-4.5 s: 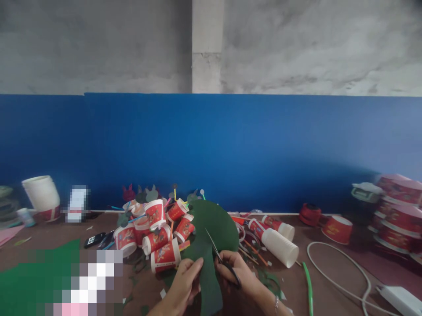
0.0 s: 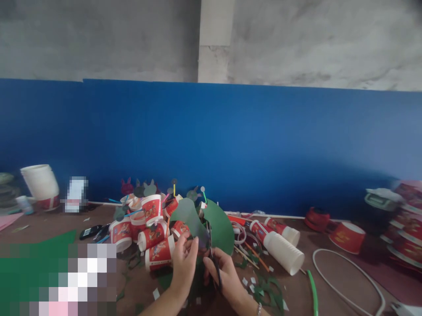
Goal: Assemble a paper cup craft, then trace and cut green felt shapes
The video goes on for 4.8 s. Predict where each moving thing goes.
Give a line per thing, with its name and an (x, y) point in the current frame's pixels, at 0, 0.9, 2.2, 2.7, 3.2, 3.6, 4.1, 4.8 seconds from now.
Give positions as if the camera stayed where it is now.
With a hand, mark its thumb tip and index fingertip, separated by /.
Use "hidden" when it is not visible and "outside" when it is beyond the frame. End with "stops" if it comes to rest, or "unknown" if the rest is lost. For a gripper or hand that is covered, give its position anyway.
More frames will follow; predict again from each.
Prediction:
right hand: (203, 259)/(204, 263) (201, 258)/(203, 265) (199, 262)/(206, 267) (200, 263)/(206, 268) (199, 268)/(202, 271) stops

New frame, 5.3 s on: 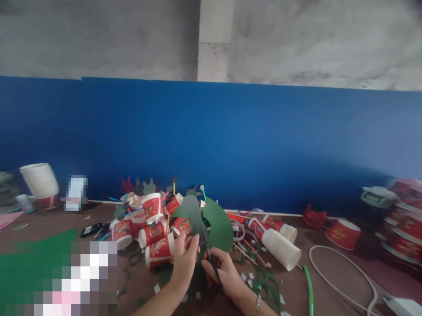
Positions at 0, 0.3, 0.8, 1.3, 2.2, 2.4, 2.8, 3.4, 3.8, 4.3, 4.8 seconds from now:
black-handled scissors: (210, 255) (211, 256) (210, 255) (212, 256) (213, 254) (214, 255) (214, 255) (213, 254) (225, 247) (219, 249) (214, 253)
left hand: (199, 234)/(195, 233) (199, 233)/(196, 234) (202, 236)/(199, 235) (204, 238)/(200, 236) (207, 239)/(202, 237) (207, 240)/(203, 238) (206, 240)/(203, 238) (195, 232)/(190, 231) (211, 246)/(207, 238) (204, 241)/(204, 245) (191, 238)/(190, 235)
right hand: (199, 262)/(204, 264) (200, 262)/(205, 265) (200, 262)/(204, 263) (200, 261)/(203, 262) (200, 257)/(205, 263) (201, 258)/(204, 259) (201, 257)/(204, 258) (202, 260)/(206, 256) (213, 245)/(217, 238) (208, 252)/(211, 244) (206, 257)/(207, 247)

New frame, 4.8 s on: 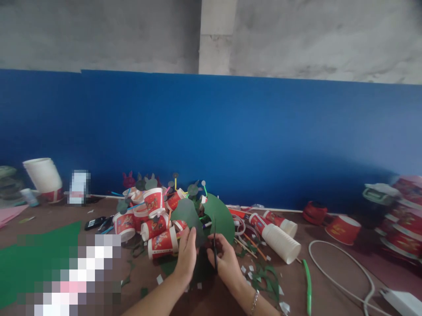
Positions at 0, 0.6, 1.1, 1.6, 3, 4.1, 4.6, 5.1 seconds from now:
left hand: (192, 232)/(192, 230) (205, 232)/(204, 238) (203, 231)/(203, 237) (202, 231)/(202, 237) (202, 229)/(202, 237) (203, 229)/(203, 241) stops
right hand: (207, 251)/(208, 241) (211, 243)/(214, 236) (210, 242)/(214, 238) (202, 253)/(205, 251) (202, 252)/(206, 251) (202, 252)/(206, 252) (204, 252)/(207, 253) (205, 252)/(209, 254)

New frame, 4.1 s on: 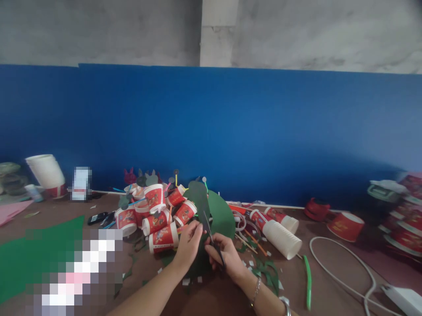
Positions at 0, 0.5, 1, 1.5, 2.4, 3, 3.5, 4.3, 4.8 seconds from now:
black-handled scissors: (212, 241) (213, 240) (214, 240) (214, 240) (215, 240) (217, 236) (220, 234) (212, 242) (212, 244)
small dark green felt cutout: hidden hidden hidden hidden hidden (206, 233) (208, 234) (198, 221) (201, 227)
left hand: (203, 224)/(203, 236) (203, 224)/(202, 236) (203, 226)/(201, 237) (204, 226)/(199, 237) (206, 230)/(202, 241) (206, 229)/(203, 240) (209, 233)/(208, 233) (199, 222)/(196, 226) (204, 227)/(201, 232)
right hand: (202, 247)/(206, 246) (204, 246)/(207, 247) (205, 247)/(209, 248) (205, 247)/(209, 249) (207, 247)/(210, 249) (208, 240)/(212, 245) (210, 237)/(214, 238) (205, 251)/(205, 250) (206, 251)/(206, 251)

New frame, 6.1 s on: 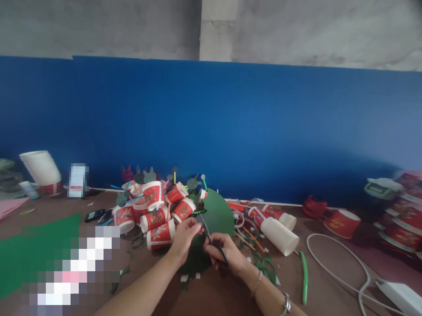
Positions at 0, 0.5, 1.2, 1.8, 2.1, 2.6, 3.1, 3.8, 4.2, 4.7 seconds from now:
black-handled scissors: (211, 240) (211, 240) (211, 240) (212, 239) (213, 239) (212, 239) (213, 239) (214, 240) (220, 236) (234, 223)
small dark green felt cutout: (200, 225) (201, 225) (201, 224) (202, 222) (203, 225) (201, 224) (200, 223) (201, 227) (203, 228) (198, 236)
left hand: (202, 224)/(200, 230) (204, 225)/(200, 231) (206, 227)/(201, 234) (207, 228)/(202, 235) (207, 229)/(203, 236) (204, 225)/(202, 233) (203, 225)/(200, 233) (203, 229)/(199, 234) (200, 227)/(197, 232) (201, 238)/(201, 236)
right hand: (204, 246)/(206, 249) (203, 246)/(207, 249) (202, 246)/(205, 247) (203, 245)/(207, 247) (204, 244)/(208, 246) (204, 245)/(208, 248) (205, 246)/(209, 249) (207, 249)/(211, 252) (211, 238)/(213, 241) (228, 223)/(228, 217)

